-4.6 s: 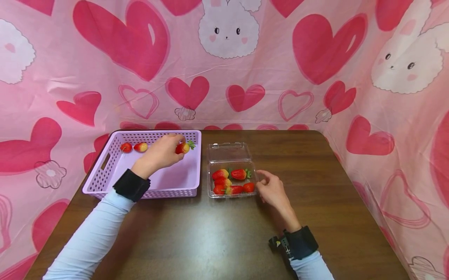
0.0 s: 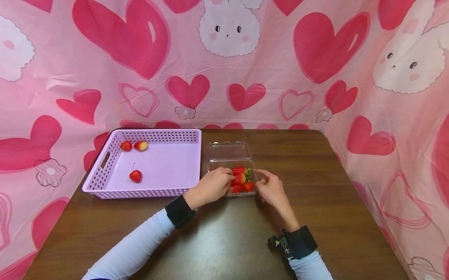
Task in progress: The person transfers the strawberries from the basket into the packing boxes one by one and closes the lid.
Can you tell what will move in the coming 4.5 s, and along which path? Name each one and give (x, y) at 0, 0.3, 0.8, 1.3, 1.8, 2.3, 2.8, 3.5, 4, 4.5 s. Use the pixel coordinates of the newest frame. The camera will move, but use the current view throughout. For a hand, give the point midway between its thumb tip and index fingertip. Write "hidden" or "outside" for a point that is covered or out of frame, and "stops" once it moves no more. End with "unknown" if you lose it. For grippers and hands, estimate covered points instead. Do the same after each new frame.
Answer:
left hand: (233, 184) (233, 184) (232, 180) (222, 170) (215, 164) (207, 156) (202, 152) (193, 141) (180, 135) (162, 144)

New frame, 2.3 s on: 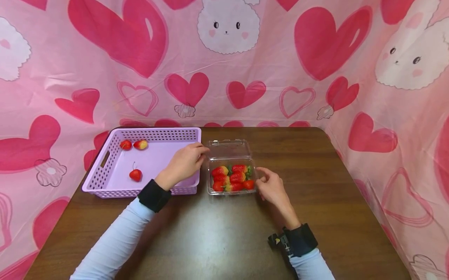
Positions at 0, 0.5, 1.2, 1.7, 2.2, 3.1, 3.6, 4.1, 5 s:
left hand: (207, 155) (202, 151) (192, 140) (179, 134) (161, 143) (144, 163) (140, 172) (137, 178) (140, 179)

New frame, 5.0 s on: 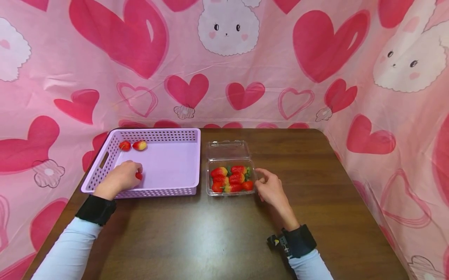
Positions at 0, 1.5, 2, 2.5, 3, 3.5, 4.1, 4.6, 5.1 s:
red cherry with thin stem: (138, 176) (162, 163) (172, 162) (183, 161) (192, 164) (201, 165) (213, 175) (216, 176) (217, 176)
left hand: (139, 180) (163, 164) (174, 163) (185, 162) (195, 165) (204, 167) (217, 176) stops

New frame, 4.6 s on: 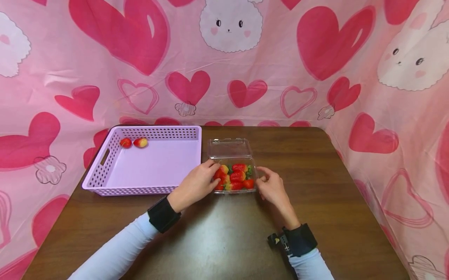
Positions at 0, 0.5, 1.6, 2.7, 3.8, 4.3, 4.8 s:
left hand: (220, 176) (220, 176) (219, 177) (220, 176) (209, 158) (193, 145) (165, 136)

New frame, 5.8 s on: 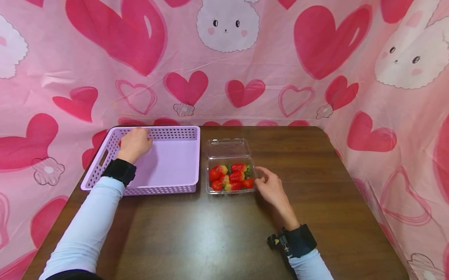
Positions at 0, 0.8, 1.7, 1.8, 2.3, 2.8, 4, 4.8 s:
leafless red and yellow strawberry: hidden hidden (147, 148) (148, 149) (148, 149) (150, 147) (161, 136) (183, 140)
left hand: (148, 137) (142, 145) (147, 151) (147, 152) (147, 151) (149, 149) (160, 137) (182, 141)

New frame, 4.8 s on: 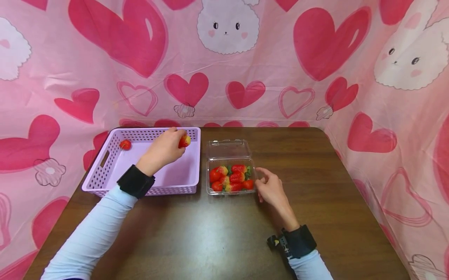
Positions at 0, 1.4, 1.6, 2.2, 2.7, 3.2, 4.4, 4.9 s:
leafless red and yellow strawberry: (184, 141) (220, 162) (223, 164) (226, 169) stops
left hand: (183, 142) (221, 165) (223, 168) (226, 170) (228, 170) (231, 171) (229, 169) (224, 164)

